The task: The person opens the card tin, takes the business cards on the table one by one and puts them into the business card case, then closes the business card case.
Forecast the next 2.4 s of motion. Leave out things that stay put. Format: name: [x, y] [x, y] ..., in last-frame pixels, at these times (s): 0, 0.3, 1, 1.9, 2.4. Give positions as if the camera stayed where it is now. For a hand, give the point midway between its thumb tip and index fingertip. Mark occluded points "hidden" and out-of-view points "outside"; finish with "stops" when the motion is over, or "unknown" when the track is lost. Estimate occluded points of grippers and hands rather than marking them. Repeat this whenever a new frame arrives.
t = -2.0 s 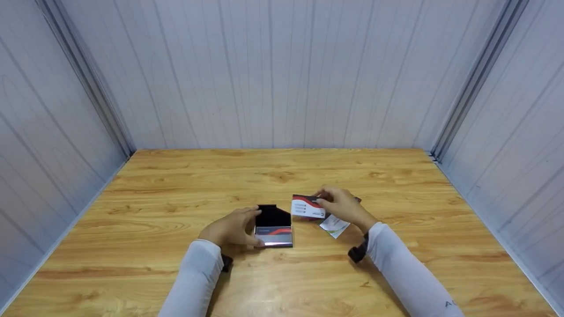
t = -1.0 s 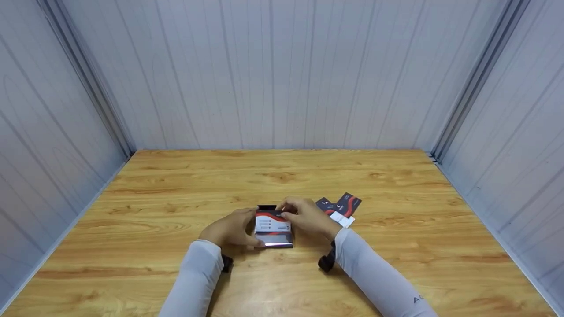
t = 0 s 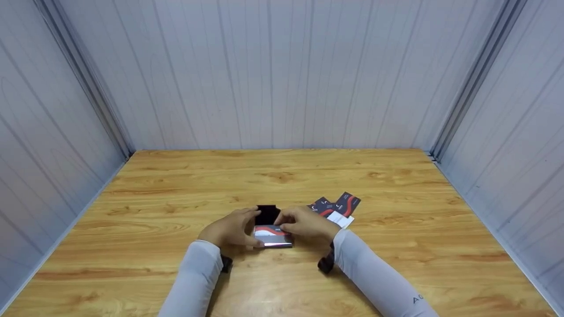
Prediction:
right hand: [275, 226] [275, 227] [275, 225] [315, 199] [335, 196]

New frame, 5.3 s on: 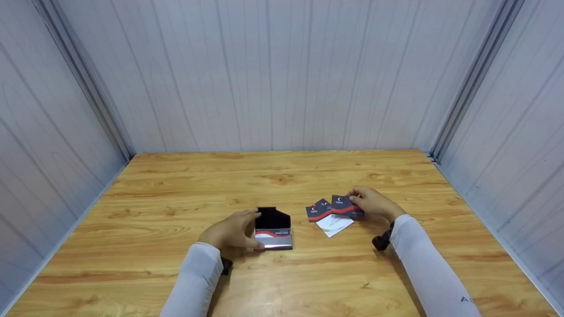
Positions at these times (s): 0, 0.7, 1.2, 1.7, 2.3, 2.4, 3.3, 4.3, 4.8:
dark business card with red wave: [347, 206] [311, 208] [285, 214] [274, 218] [272, 226] [272, 229] [273, 235] stops
right hand: [345, 196] [310, 197] [284, 203] [274, 206] [272, 216] [271, 218] [273, 229] [276, 226] [308, 214]

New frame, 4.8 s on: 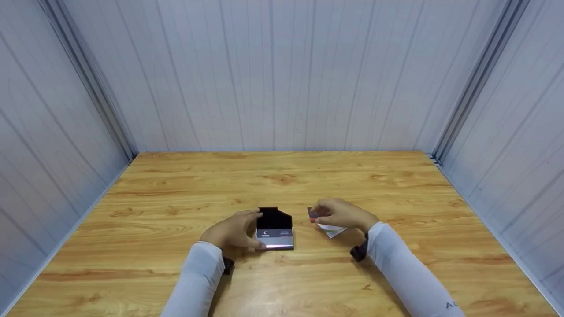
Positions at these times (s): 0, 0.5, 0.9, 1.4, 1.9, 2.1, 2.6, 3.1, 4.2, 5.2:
white business card with green curve: [333, 229] [334, 223] [335, 224] [335, 222] [335, 221] [333, 220] [324, 217] [308, 216] [273, 224] [273, 234]
right hand: [310, 215] [334, 217] [335, 217] [334, 217] [337, 212] [336, 210] [328, 209] [312, 206] [278, 214] [279, 228]

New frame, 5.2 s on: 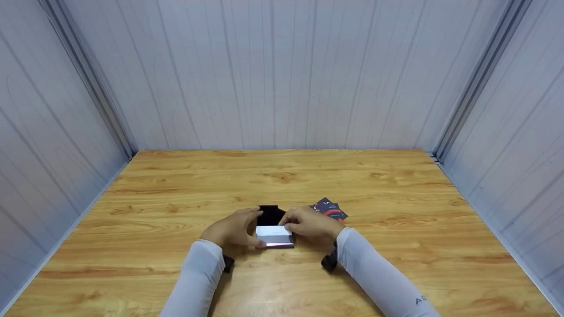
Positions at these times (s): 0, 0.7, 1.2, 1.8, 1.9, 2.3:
right hand: [279, 226] [279, 228] [280, 226] [308, 205] [314, 205] [328, 205]

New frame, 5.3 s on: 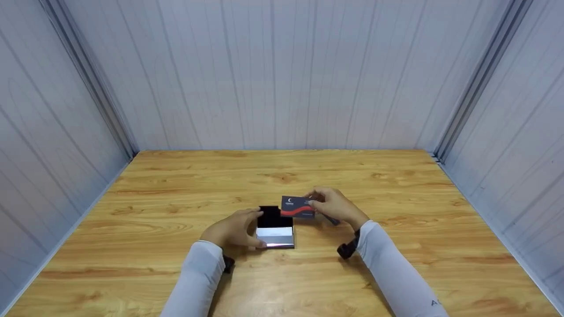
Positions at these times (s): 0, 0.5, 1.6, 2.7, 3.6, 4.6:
dark business card with red wave: [298, 207] [280, 216] [275, 233] stops
right hand: [303, 199] [287, 208] [280, 226] [292, 213] [329, 209] [326, 209]

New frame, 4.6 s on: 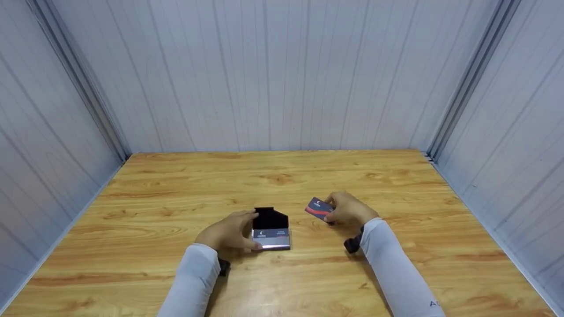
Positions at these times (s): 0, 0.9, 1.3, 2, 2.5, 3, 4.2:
dark business card with red wave: [321, 210] [312, 207] [296, 206] [271, 221] [270, 232] stops
right hand: [321, 210] [314, 198] [300, 198] [278, 213] [277, 223] [277, 233] [281, 238]

